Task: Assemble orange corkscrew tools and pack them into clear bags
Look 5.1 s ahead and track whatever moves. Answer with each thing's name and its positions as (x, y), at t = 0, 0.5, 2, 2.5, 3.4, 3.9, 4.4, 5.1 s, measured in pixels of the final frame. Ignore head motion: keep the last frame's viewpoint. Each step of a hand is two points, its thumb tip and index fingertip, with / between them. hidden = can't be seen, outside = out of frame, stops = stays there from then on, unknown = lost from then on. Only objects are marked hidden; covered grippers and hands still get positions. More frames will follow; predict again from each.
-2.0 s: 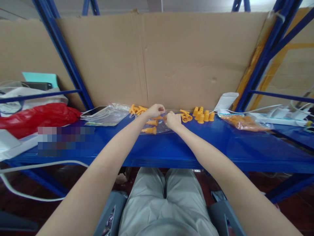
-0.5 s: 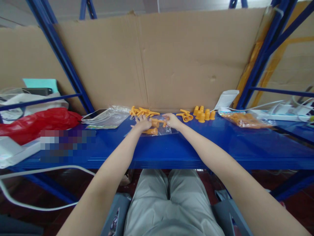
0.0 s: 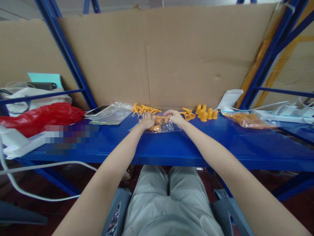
left hand: (154, 116)/(150, 111) (156, 117)/(154, 111) (154, 117)/(154, 111) (153, 117)/(153, 113) (150, 116)/(152, 114) (152, 120)/(155, 120) stops

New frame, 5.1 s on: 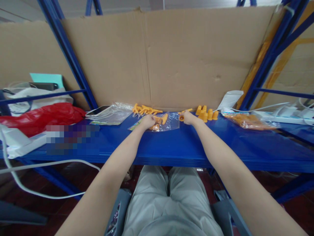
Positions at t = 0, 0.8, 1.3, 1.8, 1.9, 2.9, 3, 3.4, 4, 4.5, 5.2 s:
orange corkscrew: (183, 117) (189, 104) (183, 112) (176, 119) (175, 120) (158, 119) (157, 119) (155, 117) stops
left hand: (153, 120)/(156, 121) (153, 120)/(155, 121) (153, 120)/(155, 121) (153, 118)/(155, 120) (152, 117)/(154, 119) (148, 116)/(149, 116) (148, 116)/(149, 116) (146, 115)/(148, 116) (146, 114)/(148, 115) (147, 119)/(148, 118) (147, 118)/(148, 117)
right hand: (185, 120)/(179, 118) (185, 100)/(187, 99) (183, 118)/(183, 119) unknown

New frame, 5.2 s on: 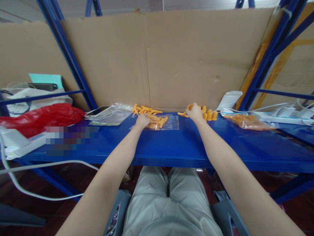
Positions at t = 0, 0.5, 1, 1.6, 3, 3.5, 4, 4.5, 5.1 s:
orange corkscrew: (187, 112) (188, 112) (190, 111) (188, 110) (160, 120) (159, 120) hidden hidden hidden
right hand: (187, 109)/(190, 107) (185, 107)/(190, 103) (185, 111)/(188, 109) (189, 116)/(188, 114) (170, 122)/(169, 124) (169, 120)/(166, 121) (165, 124)/(161, 120) (165, 120)/(163, 116) (161, 123)/(164, 116)

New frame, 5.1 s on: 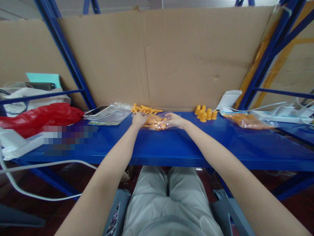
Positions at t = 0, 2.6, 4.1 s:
clear plastic bag with printed header: (157, 122) (169, 128) (172, 130)
left hand: (145, 116)/(146, 117) (160, 114)/(159, 114) (156, 121)/(159, 122)
right hand: (160, 122)/(163, 115) (180, 115)/(180, 114) (184, 118)/(178, 119)

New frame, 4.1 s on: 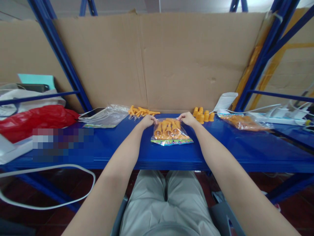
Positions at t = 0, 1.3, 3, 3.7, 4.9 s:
left hand: (154, 123)/(156, 124) (164, 123)/(172, 123) unknown
right hand: (181, 120)/(175, 121) (177, 119)/(170, 121) (176, 111)/(177, 113) (175, 124)/(173, 125) (175, 124)/(173, 123)

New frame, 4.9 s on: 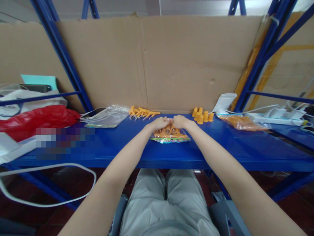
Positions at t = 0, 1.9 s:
right hand: (174, 124)/(173, 123) (169, 121)/(168, 125)

